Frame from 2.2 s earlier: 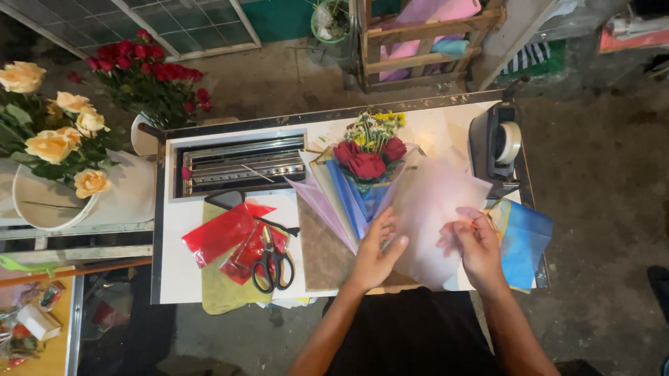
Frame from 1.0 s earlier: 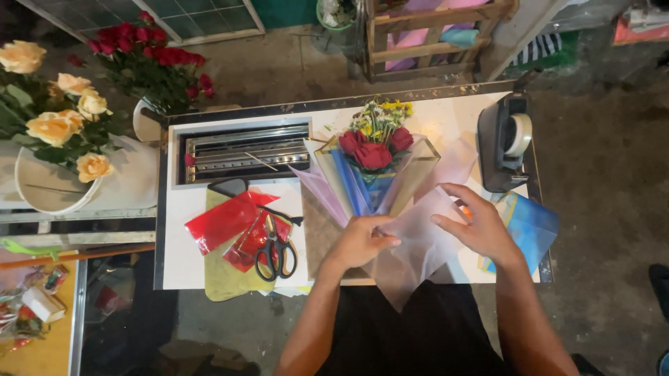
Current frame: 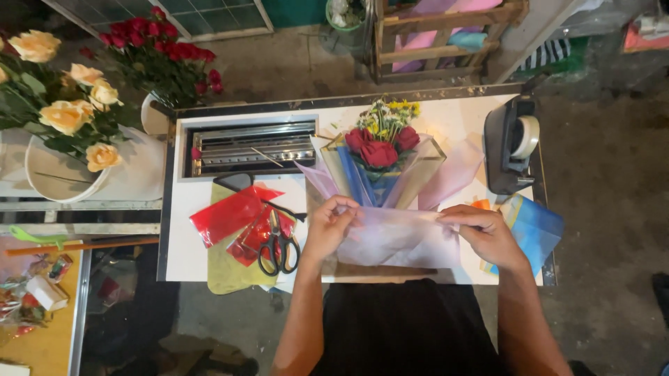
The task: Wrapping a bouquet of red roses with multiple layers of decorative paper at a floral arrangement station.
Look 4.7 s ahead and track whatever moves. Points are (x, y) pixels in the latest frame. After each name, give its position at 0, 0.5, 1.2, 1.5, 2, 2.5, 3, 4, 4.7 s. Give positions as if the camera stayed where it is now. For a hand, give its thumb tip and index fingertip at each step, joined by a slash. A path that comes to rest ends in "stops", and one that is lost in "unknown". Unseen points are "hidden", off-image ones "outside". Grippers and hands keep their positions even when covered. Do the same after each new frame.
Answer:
translucent pink wrapping sheet: (397, 237) (389, 239) (388, 235) (392, 238) (403, 253) (406, 256) (405, 263) (409, 255) (426, 247)
left hand: (357, 209)/(360, 204) (349, 211)/(356, 210) (357, 206)/(353, 195) (359, 212)/(356, 208) (374, 241)/(383, 222) (377, 236)/(381, 227) (418, 243)/(419, 232) (407, 225)/(407, 222) (402, 233)/(405, 239)
right hand: (454, 224)/(441, 220) (453, 240)/(435, 236) (451, 244)/(429, 240) (438, 236)/(443, 243) (433, 236)/(443, 230) (442, 229)/(438, 213) (428, 237)/(417, 229) (426, 233)/(431, 201) (420, 225)/(425, 226)

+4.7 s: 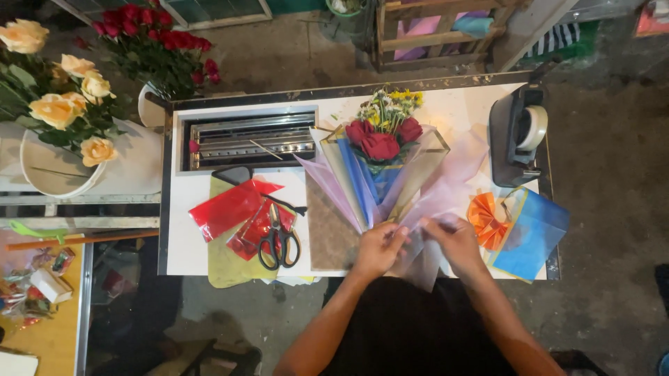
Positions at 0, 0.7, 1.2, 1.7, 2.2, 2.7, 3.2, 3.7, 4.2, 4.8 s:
translucent pink wrapping sheet: (426, 242) (463, 219) (416, 213) (412, 220) (325, 188) (307, 190) (308, 185) (314, 184) (314, 177) (307, 186)
left hand: (402, 228)/(405, 234) (346, 208)/(325, 203) (406, 220)/(372, 180) (387, 205)/(383, 188) (321, 194)/(321, 189) (302, 201)/(300, 195) (305, 191)/(298, 185) (308, 192)/(300, 179) (314, 186)/(291, 167) (308, 197)/(276, 174)
right hand: (420, 219)/(425, 221) (463, 209)/(464, 208) (411, 214)/(411, 219) (412, 211)/(406, 217) (422, 210)/(419, 201) (420, 216)/(415, 209) (417, 217)/(413, 210) (417, 217)/(412, 211) (370, 221)/(367, 208) (337, 190)/(350, 185)

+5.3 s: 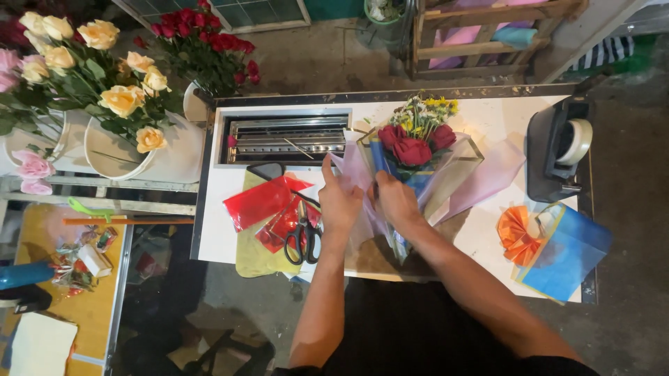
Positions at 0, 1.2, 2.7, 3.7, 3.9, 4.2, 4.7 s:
translucent pink wrapping sheet: (353, 183) (341, 168) (336, 185) (332, 182) (335, 181) (334, 168) (336, 163)
left hand: (354, 192)/(327, 158) (344, 181)/(342, 179) (373, 225)/(351, 211) (343, 202)/(342, 205) (345, 201)/(341, 202) (348, 192)/(333, 190) (352, 184)/(329, 179)
right hand: (374, 192)/(380, 187) (372, 192)/(379, 190) (368, 198)/(373, 197) (370, 223)/(373, 201) stops

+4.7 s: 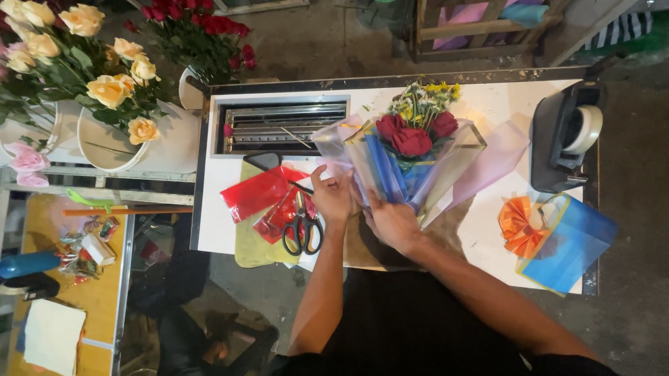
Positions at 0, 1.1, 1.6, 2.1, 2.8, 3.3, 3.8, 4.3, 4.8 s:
translucent pink wrapping sheet: (333, 151) (335, 153) (346, 141) (350, 143) (345, 155) (342, 158) (341, 159) (339, 163) (351, 168)
left hand: (349, 174)/(326, 168) (360, 185)/(354, 175) (358, 181)/(348, 152) (359, 185)/(338, 146) (365, 193)/(356, 184) (366, 205)/(356, 198) (354, 185)/(338, 161) (359, 190)/(349, 171) (356, 209)/(333, 199)
right hand: (366, 215)/(371, 191) (372, 212)/(371, 189) (371, 208)/(375, 199) (373, 212)/(375, 202) (379, 210)/(372, 194) (377, 209)/(374, 195) (370, 214)/(364, 190) (365, 214)/(364, 201) (398, 222)/(397, 213)

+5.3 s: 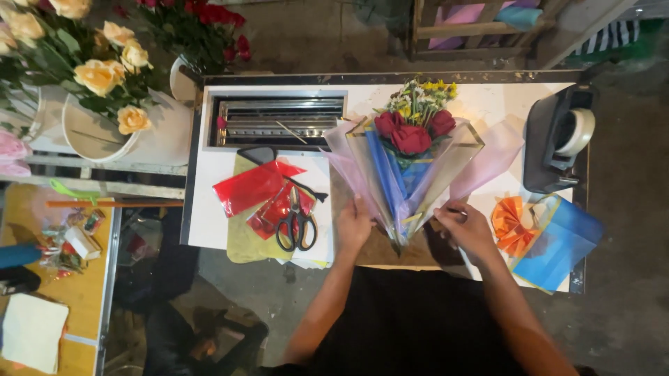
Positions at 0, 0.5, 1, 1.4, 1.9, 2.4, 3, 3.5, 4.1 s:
wrapped red rose bouquet: (410, 158) (410, 158) (410, 157) (410, 157) (410, 157) (408, 155) (405, 152) stops
left hand: (361, 198)/(361, 202) (363, 201)/(361, 204) (368, 203)/(356, 205) (369, 199)/(364, 206) (392, 200)/(372, 219) (390, 196)/(382, 224) (375, 201)/(375, 204) (374, 203)/(377, 208) (378, 205)/(383, 216)
right hand: (434, 210)/(447, 209) (430, 209)/(441, 208) (426, 210)/(434, 213) (420, 209)/(433, 212) (416, 210)/(431, 219) (406, 209)/(416, 205) (405, 222)/(414, 200) (401, 220)/(407, 201) (389, 221)/(398, 214)

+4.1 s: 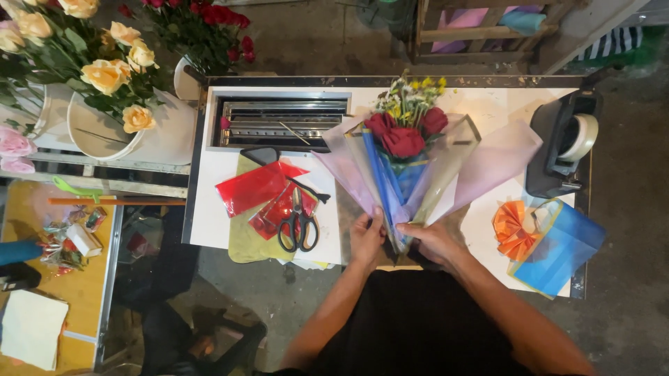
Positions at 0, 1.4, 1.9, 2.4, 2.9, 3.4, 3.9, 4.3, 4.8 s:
translucent pink wrapping sheet: (347, 165) (341, 162) (338, 161) (333, 153) (329, 151) (329, 158) (343, 168) (341, 168) (343, 159)
wrapped red rose bouquet: (403, 158) (423, 167) (435, 165) (423, 151) (406, 146) (410, 149) (431, 160) stops
left hand: (380, 208)/(384, 218) (381, 213)/(386, 223) (381, 212)/(387, 221) (403, 208)/(390, 185) (402, 199)/(391, 183) (399, 198)/(387, 185) (404, 202)/(397, 199) stops
right hand: (391, 224)/(400, 216) (399, 229)/(394, 206) (394, 228)/(395, 224) (406, 216)/(401, 205) (399, 215)/(404, 184) (417, 204)/(423, 181) (399, 200)/(398, 200) (402, 199)/(398, 190) (400, 202)/(414, 198)

